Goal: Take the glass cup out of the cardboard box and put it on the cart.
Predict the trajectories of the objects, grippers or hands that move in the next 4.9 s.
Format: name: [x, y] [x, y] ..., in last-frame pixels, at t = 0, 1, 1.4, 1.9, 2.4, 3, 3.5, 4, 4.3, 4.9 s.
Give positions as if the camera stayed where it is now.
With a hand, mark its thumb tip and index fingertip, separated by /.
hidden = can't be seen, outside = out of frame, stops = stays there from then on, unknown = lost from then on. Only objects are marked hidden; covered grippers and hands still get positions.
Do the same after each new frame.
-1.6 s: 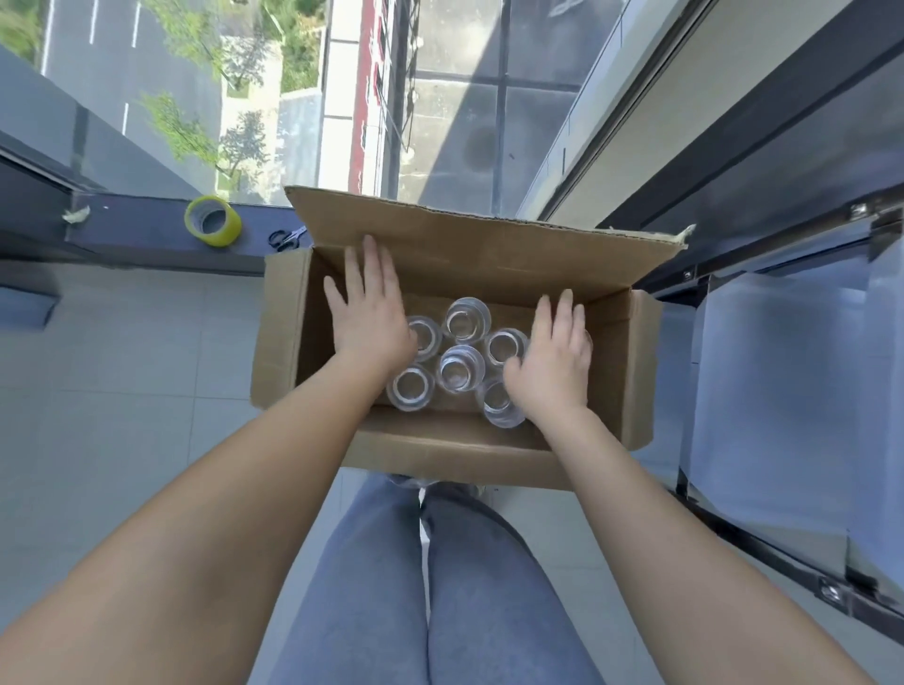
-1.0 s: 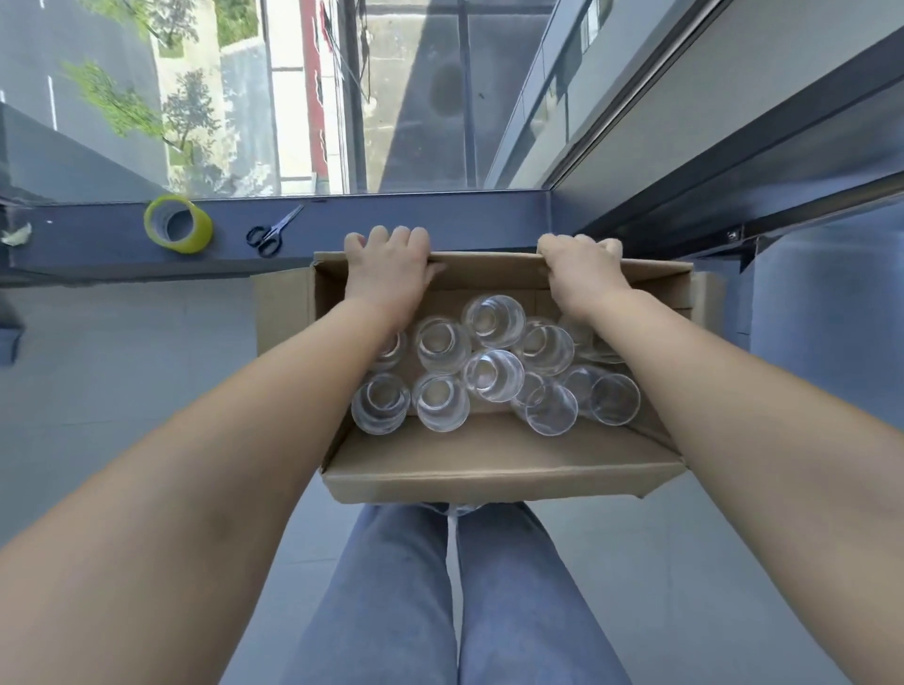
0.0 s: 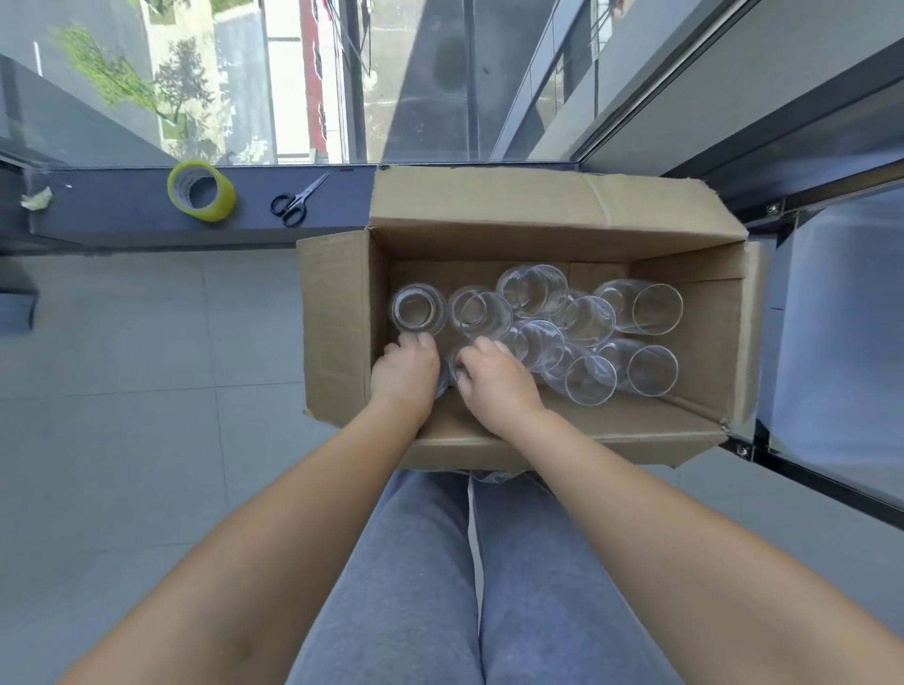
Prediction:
clear glass cup: [417, 309] [417, 301] [442, 312] [477, 328] outside hidden outside outside outside outside
clear glass cup: [435, 379] [495, 334] [520, 337] [615, 345] outside hidden outside outside outside outside
left hand: [413, 361]/[407, 344] [428, 312]/[434, 300] [434, 312]/[444, 255] [492, 366]/[485, 278] outside unknown
right hand: [461, 363]/[462, 358] [470, 367]/[509, 290] [493, 370]/[538, 295] [560, 369]/[643, 305] outside outside outside outside outside outside

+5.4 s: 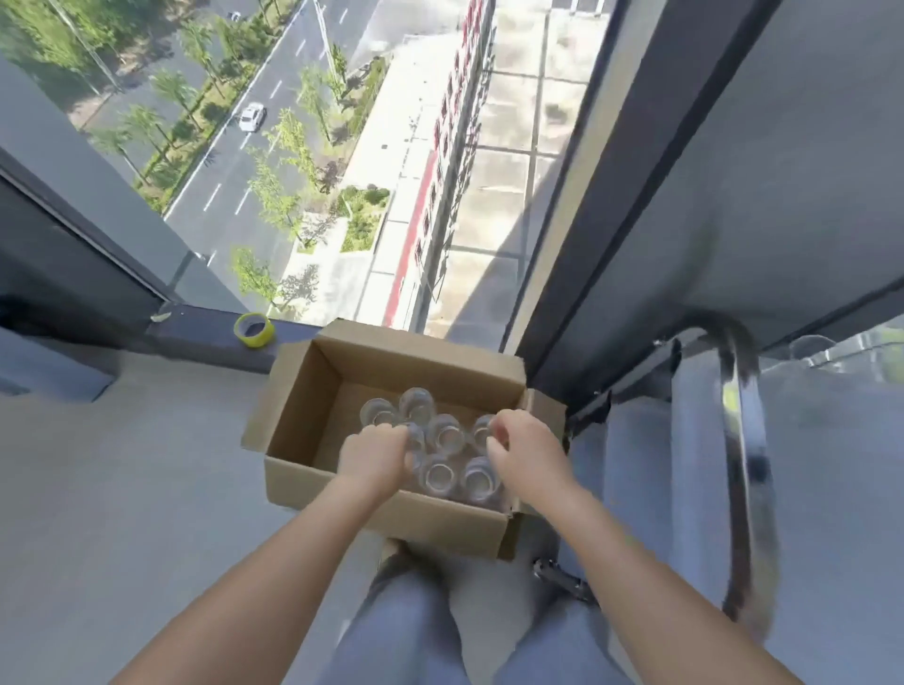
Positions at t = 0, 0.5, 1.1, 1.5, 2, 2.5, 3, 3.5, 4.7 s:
clear glass cup: [379, 415] [379, 415] [379, 415] [379, 415] [376, 411] [444, 406] outside outside outside
clear glass cup: hidden hidden [341, 425] [334, 412] [329, 404] [384, 386] outside outside outside
left hand: [406, 444]/[401, 441] [373, 446]/[369, 443] [339, 437]/[349, 442] [336, 424]/[346, 426] [334, 420]/[338, 419] [366, 433]/[373, 429] outside/[796, 659] outside outside
right hand: [491, 429]/[487, 427] [391, 408]/[397, 411] [392, 390]/[388, 389] [388, 407]/[386, 392] [388, 455]/[376, 439] [456, 446]/[445, 435] outside outside outside

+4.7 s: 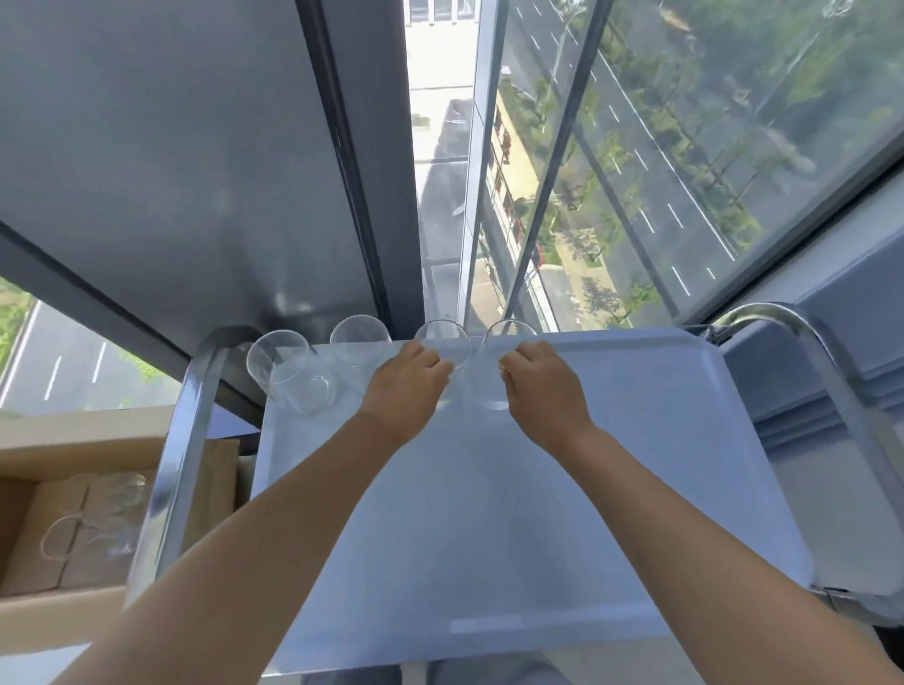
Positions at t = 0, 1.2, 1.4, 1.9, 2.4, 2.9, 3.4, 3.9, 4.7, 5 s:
clear glass cup: [100, 539] [100, 539] [100, 539] [100, 539] [103, 536] [41, 546] outside outside [286, 429] [296, 429]
clear glass cup: [110, 561] [110, 561] [110, 561] [110, 561] [113, 554] [72, 546] outside [25, 505] [349, 436] [358, 430]
left hand: [438, 384]/[442, 374] [96, 413]/[126, 406] outside [2, 560]/[24, 552] [55, 551]/[79, 544] outside/[17, 556] outside outside [263, 491]/[266, 488] [280, 494]/[285, 482]
right hand: [523, 391]/[517, 389] [142, 402]/[166, 405] [10, 458]/[21, 456] [39, 547]/[57, 543] [95, 558]/[101, 564] [71, 596]/[51, 578] outside [27, 619]/outside [384, 521]/[350, 502] [388, 484]/[358, 472]

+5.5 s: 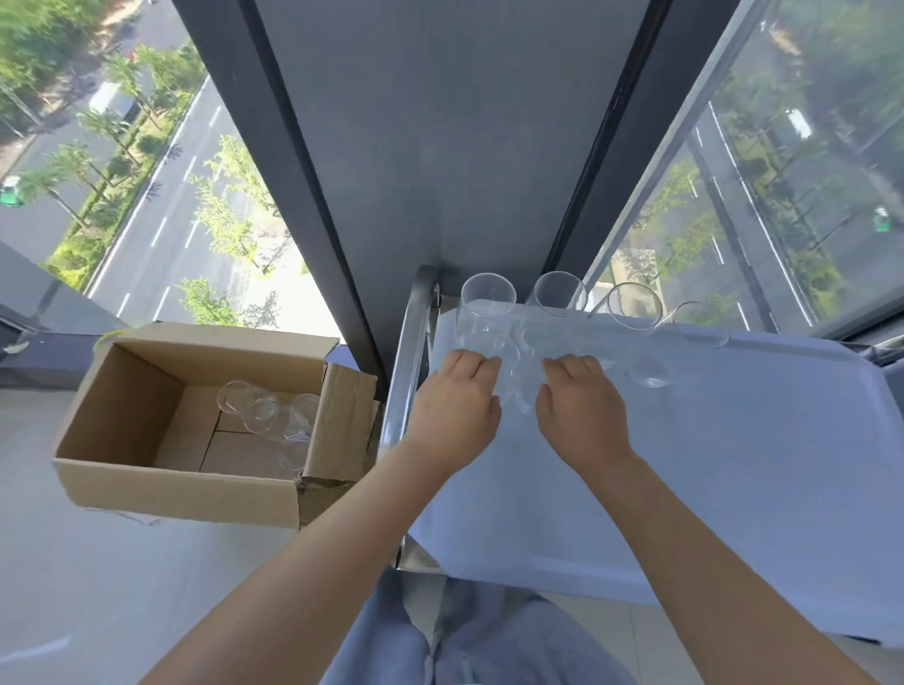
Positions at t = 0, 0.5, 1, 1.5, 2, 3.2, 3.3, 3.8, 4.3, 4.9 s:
clear glass cup: [237, 398] [237, 398] [241, 398] [232, 401] [178, 392] [615, 384] [610, 381] [590, 376] [588, 395] [588, 395]
clear glass cup: [263, 412] [263, 412] [259, 413] [258, 410] [226, 409] [727, 417] [716, 410] [690, 394] [708, 396] [708, 396]
left hand: [486, 417]/[489, 375] [229, 428]/[235, 430] [219, 413]/[234, 406] [211, 427]/[215, 415] [149, 412]/[164, 410] [641, 426]/[647, 419] [625, 433]/[639, 421] [624, 395]/[617, 400] [502, 281]/[497, 277] [482, 315]/[486, 312]
right hand: [552, 400]/[548, 382] [239, 432]/[242, 435] [244, 468]/[239, 448] [249, 433]/[244, 428] [235, 446]/[204, 440] [737, 441]/[737, 449] [720, 437]/[725, 439] [702, 443]/[701, 431] [659, 335]/[650, 336] [562, 322]/[554, 334]

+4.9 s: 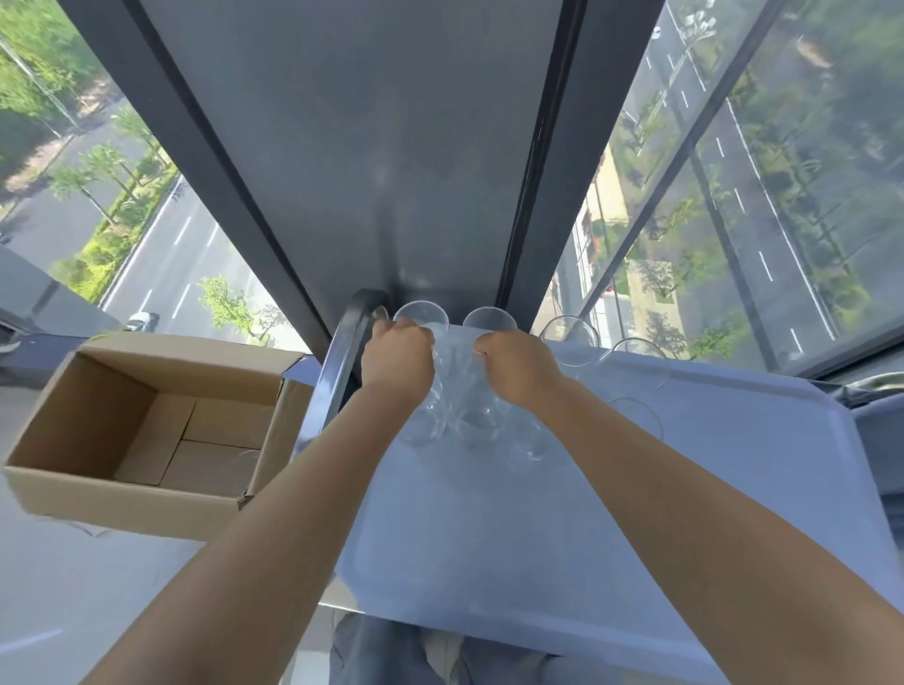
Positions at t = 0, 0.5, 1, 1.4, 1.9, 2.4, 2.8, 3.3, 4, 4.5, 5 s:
clear glass cup: [272, 428] [272, 428] [272, 428] [272, 428] [272, 428] [272, 428] [272, 428] [272, 428] [270, 423] [182, 384] [188, 578]
clear glass cup: [263, 474] [263, 474] [263, 474] [263, 474] [263, 474] [263, 474] [263, 474] [263, 474] [251, 466] [86, 416] outside
left hand: [414, 344]/[423, 340] [451, 373]/[464, 354] [549, 378]/[573, 349] [556, 374]/[580, 355] [552, 376]/[559, 386] [554, 381]/[563, 378] [427, 359]/[423, 371] [162, 440]/[165, 441] [220, 456]/[233, 456] [64, 401]/[42, 420] outside
right hand: [497, 354]/[488, 365] [470, 362]/[478, 360] [643, 371]/[638, 341] [648, 403]/[633, 382] [655, 422]/[641, 417] [647, 399]/[628, 385] [467, 357]/[461, 351] [189, 418]/[195, 426] [262, 433]/[264, 432] [182, 430]/[158, 420] [186, 669]/outside

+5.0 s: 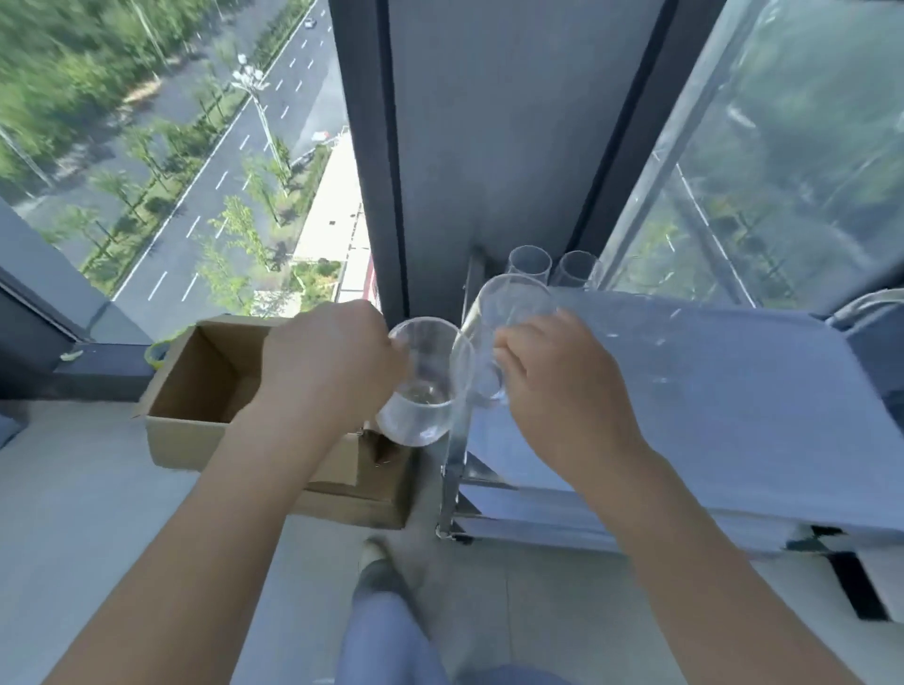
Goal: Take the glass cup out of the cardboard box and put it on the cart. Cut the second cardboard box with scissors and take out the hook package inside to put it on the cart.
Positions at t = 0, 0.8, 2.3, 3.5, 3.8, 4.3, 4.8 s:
open cardboard box: [233, 395] [233, 395] [233, 395] [233, 395] [233, 395] [288, 375] [290, 417]
clear glass cup: [504, 328] [825, 342] [759, 285] hidden hidden hidden hidden
clear glass cup: [422, 381] [753, 376] [764, 324] hidden hidden hidden hidden
left hand: [386, 325]/[366, 363] [724, 377]/[731, 384] [760, 324]/[771, 346] [281, 480]/[279, 476] [227, 458]/[232, 446] [211, 427]/[206, 396] [145, 402]/[114, 402]
right hand: [520, 369]/[517, 380] [841, 361]/[834, 370] [767, 292]/[749, 287] [354, 453]/[352, 450] [327, 446]/[325, 431] [315, 409]/[335, 415] [322, 349]/[341, 375]

